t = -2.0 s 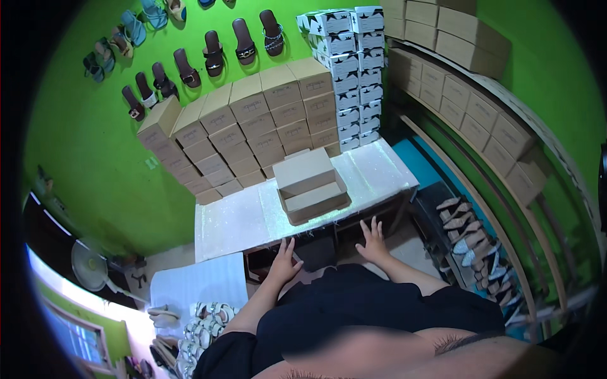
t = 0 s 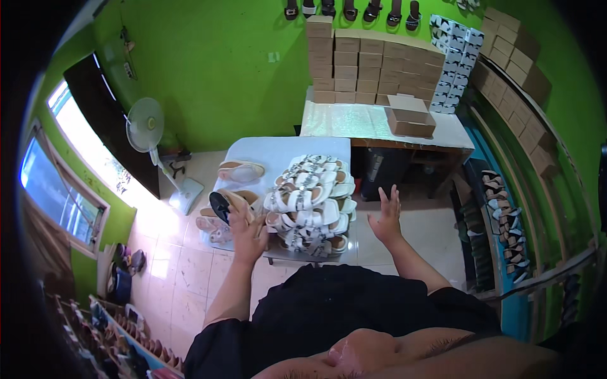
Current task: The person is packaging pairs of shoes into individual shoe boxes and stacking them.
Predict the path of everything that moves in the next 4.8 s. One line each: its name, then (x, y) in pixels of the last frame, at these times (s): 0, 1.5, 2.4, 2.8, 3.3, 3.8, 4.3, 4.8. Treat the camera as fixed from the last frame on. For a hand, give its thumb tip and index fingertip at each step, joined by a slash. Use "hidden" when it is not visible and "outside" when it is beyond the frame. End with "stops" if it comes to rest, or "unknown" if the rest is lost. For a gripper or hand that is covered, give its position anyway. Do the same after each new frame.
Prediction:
black espadrille shoe: (221, 206) (228, 213) (230, 218) (221, 219) (219, 216) (231, 158) (438, 221) (472, 259)
black espadrille shoe: hidden (233, 198) (235, 201) (227, 203) (226, 193) (251, 127) (466, 203) (487, 241)
left hand: (267, 228)/(266, 218) (221, 245)/(217, 226) (226, 222)/(222, 226) (223, 225)/(220, 229) (219, 225)/(217, 225) (212, 209)/(212, 204) (304, 195)/(301, 183) (422, 191)/(420, 176)
right hand: (371, 217)/(382, 190) (235, 221)/(248, 191) (240, 214)/(248, 205) (230, 226)/(238, 209) (230, 209)/(231, 210) (257, 156)/(258, 151) (455, 222)/(457, 220) (480, 258)/(481, 256)

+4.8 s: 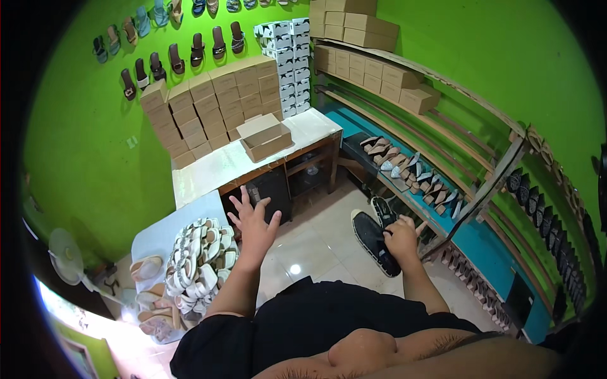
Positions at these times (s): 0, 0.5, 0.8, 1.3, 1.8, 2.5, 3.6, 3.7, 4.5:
black espadrille shoe: (374, 243) (358, 199) (339, 158) (321, 134) (294, 126) (286, 111) (260, 139) stops
black espadrille shoe: (384, 214) (363, 181) (347, 146) (329, 129) (302, 124) (288, 118) stops
brown cardboard shoe box: (266, 140) (266, 140) (266, 140) (266, 140) (266, 140) (266, 133) (261, 128) stops
left hand: (278, 215)/(269, 202) (264, 156)/(253, 152) (256, 135)/(246, 132) (264, 150)/(256, 146) (263, 144)/(253, 143) (269, 133)/(261, 127) (256, 152)/(251, 151) stops
right hand: (386, 234)/(387, 232) (367, 196)/(367, 194) (349, 160)/(352, 159) (326, 133)/(328, 133) (297, 127)/(299, 127) (287, 114)/(286, 114) (272, 144)/(270, 141) stops

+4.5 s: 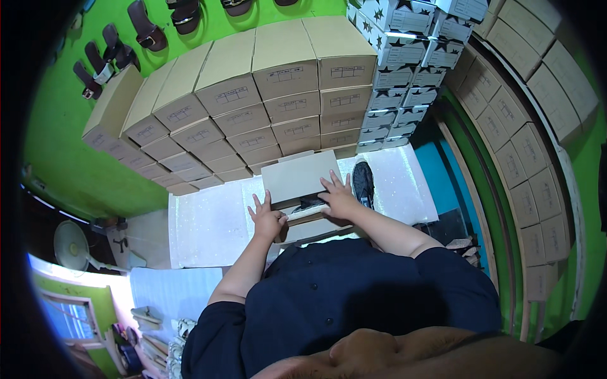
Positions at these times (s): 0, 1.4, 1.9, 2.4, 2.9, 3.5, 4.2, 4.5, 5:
black espadrille shoe: (363, 185) (345, 196) (307, 223) (308, 225) (312, 224) stops
left hand: (287, 220)/(284, 218) (287, 219)/(285, 200) (288, 219)/(285, 200) (292, 222)/(285, 200) (308, 234)/(294, 203) (287, 233)/(265, 204) (285, 233)/(274, 214) (284, 233)/(274, 214) unknown
right hand: (327, 211)/(322, 196) (373, 193)/(371, 185) (329, 217)/(327, 211) (330, 218)/(327, 212) (331, 224)/(329, 218) (349, 227)/(350, 196) (346, 218)/(343, 196) (343, 210)/(341, 189) (345, 165)/(332, 169)

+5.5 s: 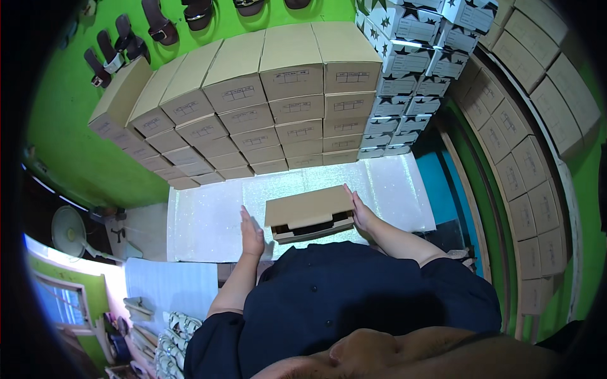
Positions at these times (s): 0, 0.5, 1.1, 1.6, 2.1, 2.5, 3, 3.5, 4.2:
brown cardboard shoe box: (309, 214) (312, 213) (310, 212) (302, 211) (280, 206) (263, 209) (263, 209) (320, 218) (516, 333)
left hand: (266, 228)/(246, 207) (307, 238)/(306, 203) (310, 236)/(301, 207) (297, 236)/(285, 205) (263, 222)/(253, 203) (263, 233)/(238, 197) (248, 232)/(236, 194) (292, 230)/(299, 187) (394, 265)/(417, 240)

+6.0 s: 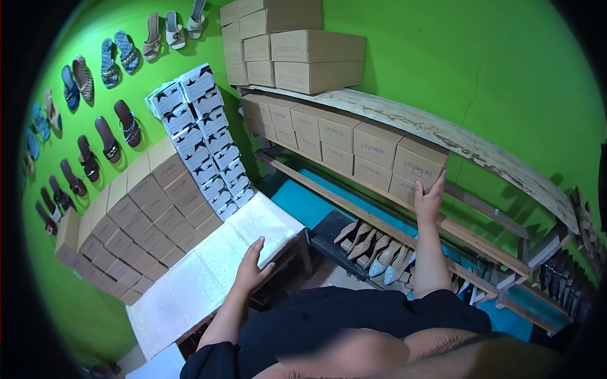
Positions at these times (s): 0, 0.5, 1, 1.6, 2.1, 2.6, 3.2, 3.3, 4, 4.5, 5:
brown cardboard shoe box: (69, 235) (69, 235) (69, 235) (67, 241) (68, 235) (68, 247) (148, 296) (164, 303) (199, 262) stops
left hand: (273, 265)/(262, 238) (248, 271)/(234, 246) (176, 276)/(159, 257) (75, 254)/(60, 265) (74, 245)/(56, 250) (77, 263)/(62, 269) (168, 324)/(143, 327) (180, 322)/(155, 325) (215, 300)/(190, 290) (203, 291)/(192, 275) (192, 275)/(192, 266)
right hand: (417, 183)/(445, 170) (369, 201)/(389, 184) (259, 221)/(253, 201) (194, 236)/(178, 221) (194, 239)/(177, 223) (203, 238)/(187, 221) (225, 235)/(209, 218) (229, 235)/(213, 220) (247, 240)/(232, 224) (237, 244)/(222, 228) (232, 244)/(217, 227)

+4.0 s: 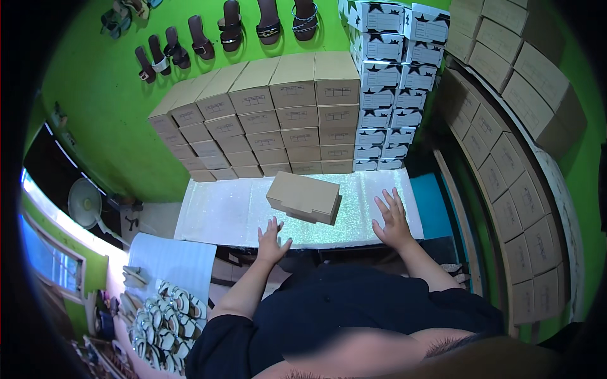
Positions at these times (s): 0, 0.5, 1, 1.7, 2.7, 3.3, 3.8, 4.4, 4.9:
left hand: (292, 243)/(274, 217) (284, 221)/(285, 200) (285, 201)/(292, 193) (286, 170)/(289, 160) (273, 220)/(274, 202) (280, 234)/(271, 206) (281, 235)/(275, 213) (281, 233)/(278, 231) (282, 235)/(280, 227)
right hand: (375, 221)/(376, 199) (362, 217)/(361, 193) (357, 212)/(357, 188) unknown

